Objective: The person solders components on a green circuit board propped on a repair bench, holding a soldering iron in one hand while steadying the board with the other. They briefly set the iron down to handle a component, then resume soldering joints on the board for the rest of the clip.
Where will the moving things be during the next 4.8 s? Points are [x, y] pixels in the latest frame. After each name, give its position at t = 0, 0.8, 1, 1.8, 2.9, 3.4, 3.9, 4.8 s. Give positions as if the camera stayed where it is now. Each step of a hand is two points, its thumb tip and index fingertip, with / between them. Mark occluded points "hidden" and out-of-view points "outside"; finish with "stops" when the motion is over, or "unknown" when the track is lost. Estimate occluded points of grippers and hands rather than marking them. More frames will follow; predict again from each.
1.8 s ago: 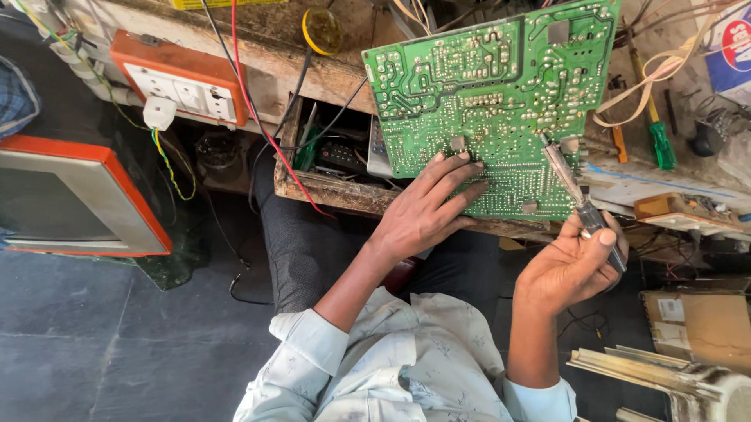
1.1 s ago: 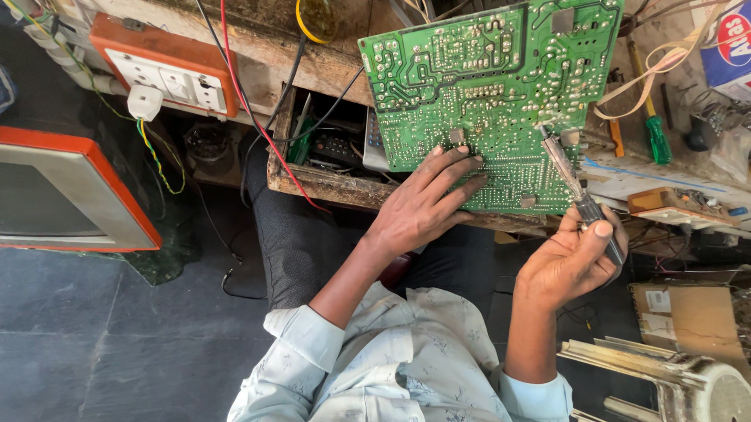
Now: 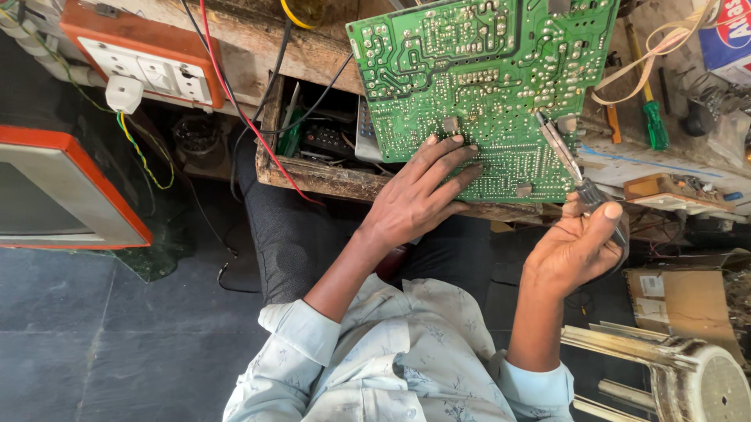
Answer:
soldering iron with black handle: [582, 183] [578, 185] [576, 183] [576, 185] [573, 187] [572, 189] [578, 187] [637, 206]
right hand: [617, 210]/[593, 201] [610, 217]/[594, 196] [611, 216]/[597, 196] [608, 217]/[595, 200] [604, 217]/[596, 200] [604, 217]/[592, 201] [607, 218]/[598, 200] [703, 236]/[683, 227]

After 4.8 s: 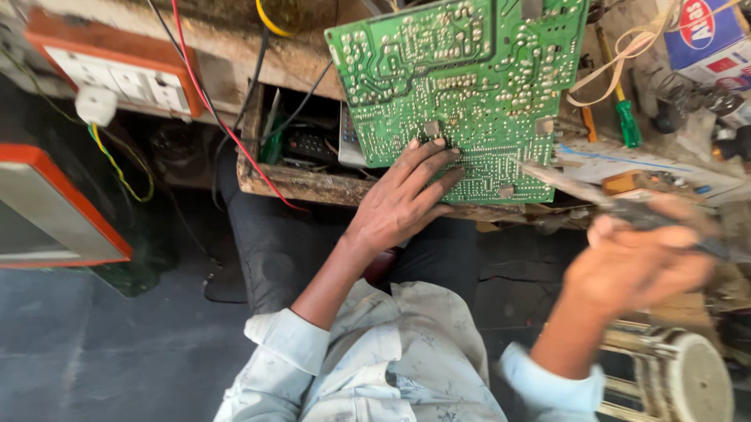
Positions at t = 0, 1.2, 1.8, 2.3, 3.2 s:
soldering iron with black handle: [613, 204] [616, 52] [605, 44] [601, 45] [595, 47]
right hand: [675, 231]/[656, 223] [692, 22]/[666, 47] [671, 12]/[648, 39] [656, 13]/[639, 37] outside/[642, 31]

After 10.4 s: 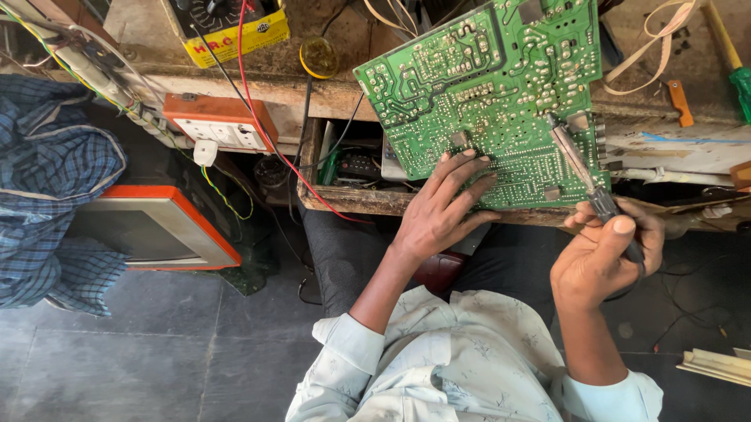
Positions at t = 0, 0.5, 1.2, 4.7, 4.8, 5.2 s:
left hand: [494, 219]/[491, 176] [501, 235]/[469, 169] [498, 229]/[476, 167] unknown

